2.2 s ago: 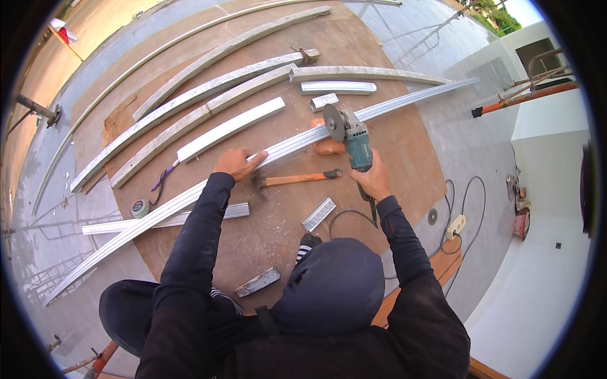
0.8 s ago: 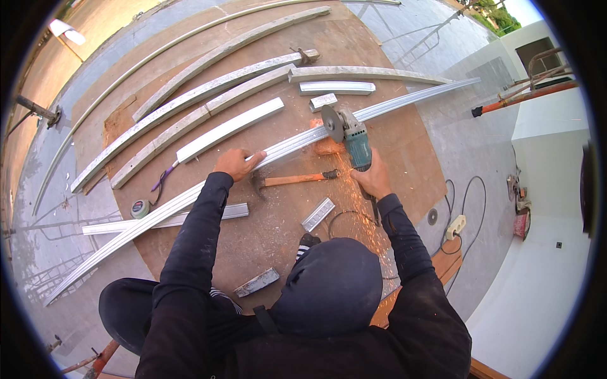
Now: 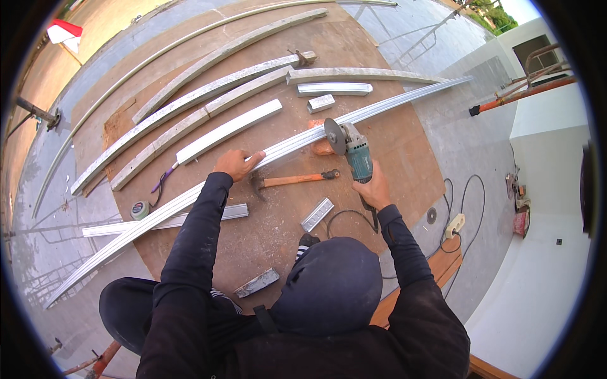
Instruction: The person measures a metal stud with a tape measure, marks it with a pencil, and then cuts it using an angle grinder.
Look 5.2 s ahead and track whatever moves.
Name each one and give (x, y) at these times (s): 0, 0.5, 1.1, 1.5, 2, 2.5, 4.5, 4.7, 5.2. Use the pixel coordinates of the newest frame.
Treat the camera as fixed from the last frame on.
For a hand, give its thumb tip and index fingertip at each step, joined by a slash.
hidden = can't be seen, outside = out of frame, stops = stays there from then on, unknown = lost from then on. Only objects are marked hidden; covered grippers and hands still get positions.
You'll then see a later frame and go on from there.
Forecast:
teal angle grinder: (356, 153) (355, 150) (354, 150) (353, 154) (375, 169) (395, 181) (401, 186) (396, 185) (393, 180)
long silver metal stud: (261, 159) (260, 159) (261, 159) (262, 159) (245, 159) (244, 146) (254, 164) (237, 176) (249, 175)
left hand: (264, 156)/(247, 161) (264, 155)/(247, 162) (264, 155)/(247, 162) (264, 155)/(246, 162) (256, 154)/(240, 168) (280, 133)/(256, 143) (275, 177)/(267, 147) (238, 186)/(233, 174) (249, 189)/(244, 172)
right hand: (355, 181)/(366, 163) (354, 179)/(366, 160) (354, 179)/(365, 159) (352, 183)/(364, 168) (367, 199)/(378, 185) (381, 208)/(390, 199) (385, 204)/(393, 198) (380, 203)/(388, 196) (377, 200)/(385, 192)

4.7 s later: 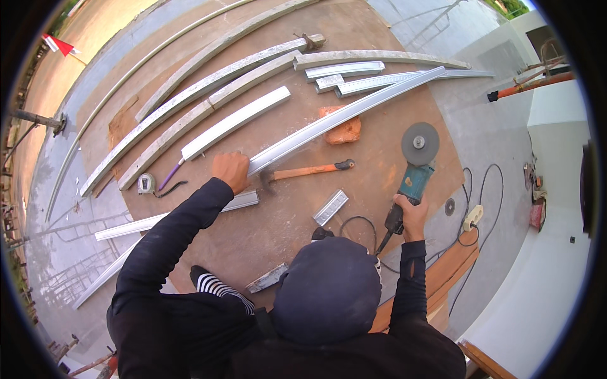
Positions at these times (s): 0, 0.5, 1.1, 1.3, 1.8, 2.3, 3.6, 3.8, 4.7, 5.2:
teal angle grinder: (415, 177) (413, 172) (405, 170) (406, 171) (407, 168) (408, 174) (406, 177) (408, 182) (403, 172) (379, 131)
long silver metal stud: (249, 168) (261, 167) (267, 159) (270, 162) (280, 151) (283, 154) (286, 140) (302, 134) (292, 139) (285, 142)
left hand: (250, 179)/(244, 166) (262, 181)/(255, 164) (266, 167)/(265, 156) (301, 155)/(299, 143) (282, 159)/(278, 146) (288, 161)/(286, 146) (279, 152)/(274, 141) (301, 145)/(296, 135) (300, 150)/(290, 138) (291, 154)/(278, 144)
right hand: (399, 197)/(407, 189) (396, 193)/(405, 185) (390, 192)/(399, 183) (391, 193)/(400, 184) (393, 190)/(400, 182) (393, 195)/(402, 186) (389, 200)/(398, 191) (391, 203)/(400, 196) (390, 196)/(398, 187) (378, 162)/(389, 142)

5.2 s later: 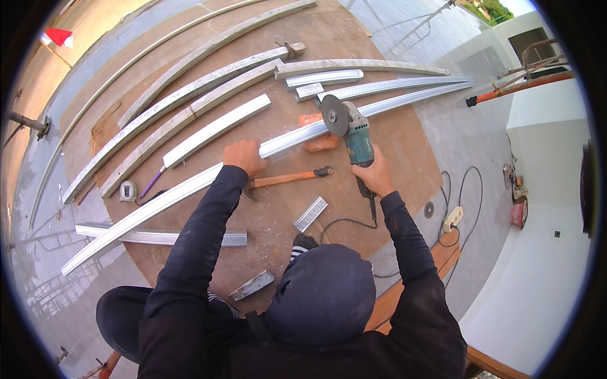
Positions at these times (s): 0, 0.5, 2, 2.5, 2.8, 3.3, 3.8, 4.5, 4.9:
teal angle grinder: (354, 137) (346, 132) (350, 143) (352, 149) (349, 145) (347, 142) (346, 143) (349, 152) (348, 153)
right hand: (354, 167)/(363, 147) (347, 160)/(357, 139) (350, 171)/(360, 151) (352, 179)/(362, 158) (350, 176)/(361, 156) (347, 172)/(358, 152) (346, 173)/(357, 153) (347, 180)/(358, 162) (345, 182)/(355, 164)

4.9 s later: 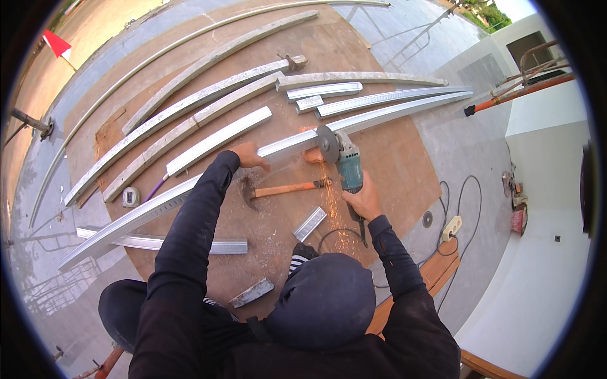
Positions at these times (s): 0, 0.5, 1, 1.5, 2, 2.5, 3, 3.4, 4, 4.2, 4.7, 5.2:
teal angle grinder: (347, 164) (351, 180) (363, 172) (350, 149) (344, 146) (346, 148) (351, 160) (350, 163) (351, 159) (348, 158) (348, 161) (350, 180)
long silver metal stud: (260, 154) (259, 154) (265, 160) (258, 157) (258, 158) (258, 158) (258, 158) (258, 159) (259, 157) (258, 158) (258, 160) (195, 188)
left hand: (266, 171)/(255, 163) (267, 167)/(256, 154) (272, 161)/(259, 162) (265, 171)/(254, 159) (264, 170)/(254, 160) (265, 171)/(254, 161) (265, 171)/(253, 160) (264, 171)/(254, 160) (263, 170)/(254, 160) (263, 170)/(254, 161) (263, 171)/(255, 161) (265, 164)/(245, 152)
right hand: (344, 192)/(354, 175) (348, 206)/(358, 187) (358, 200)/(368, 182) (348, 177)/(358, 159) (344, 173)/(355, 153) (344, 176)/(355, 156) (348, 187)/(358, 168) (349, 190)/(358, 171) (347, 185)/(359, 166) (346, 183)/(357, 164) (347, 188)/(357, 169) (344, 205)/(355, 187)

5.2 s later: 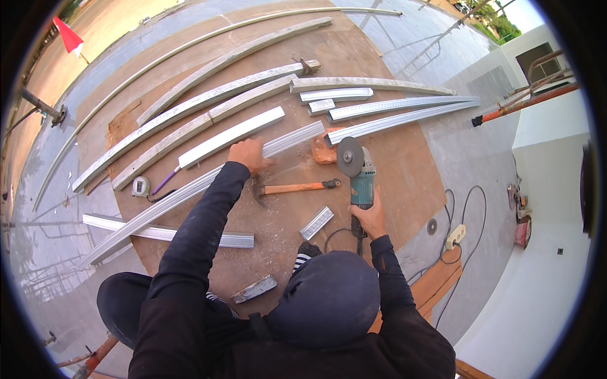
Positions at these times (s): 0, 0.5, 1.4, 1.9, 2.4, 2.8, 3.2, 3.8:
teal angle grinder: (360, 180) (383, 195) (400, 201) (400, 195) (402, 201) (405, 190) (401, 190) (411, 183)
long silver metal stud: (207, 182) (213, 180) (234, 146) (157, 147) (139, 157) (146, 213) (143, 233) (113, 248)
medium silver metal stud: (163, 235) (163, 235) (163, 235) (163, 235) (163, 235) (163, 235) (163, 235) (152, 229)
left hand: (277, 162)/(258, 150) (279, 157)/(255, 152) (246, 144)/(233, 129) (187, 131)/(184, 107) (165, 144)/(159, 125) (189, 202)/(176, 179) (188, 214)/(183, 200) (155, 237)/(145, 223)
right hand: (353, 207)/(363, 190) (367, 209)/(364, 204) (386, 205)/(380, 203) (401, 198)/(392, 199) (394, 205)/(395, 207) (397, 192)/(401, 197) (399, 193)/(414, 196) (236, 236)/(227, 220)

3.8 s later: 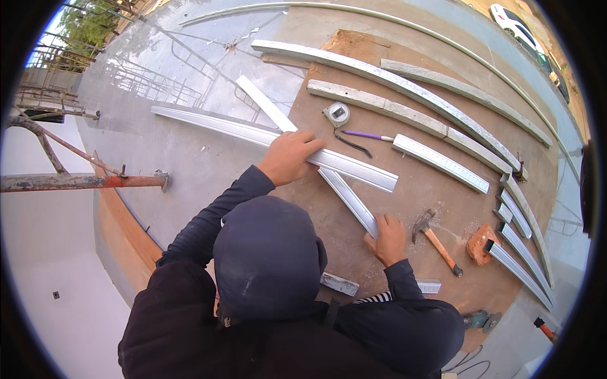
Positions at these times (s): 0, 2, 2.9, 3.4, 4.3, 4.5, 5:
long silver metal stud: (270, 141) (365, 103) (370, 101) stops
medium silver metal stud: (313, 156) (317, 182) stops
short silver metal stud: (443, 163) (423, 170) (416, 170) (429, 176) stops
purple pencil: (367, 135) (367, 135) (362, 134) (359, 133) (350, 133) stops
left hand: (315, 170)/(320, 151) (397, 138)/(397, 127) (371, 155)/(376, 137) (350, 137)/(354, 127) (357, 124)/(354, 118) (357, 124)/(355, 118) (366, 131)/(363, 122)
right hand: (369, 234)/(377, 216) (445, 201)/(446, 186) (452, 191)/(451, 178) (458, 226)/(461, 222) (381, 287)/(382, 284) (380, 300)/(384, 299) (373, 295)/(381, 289)

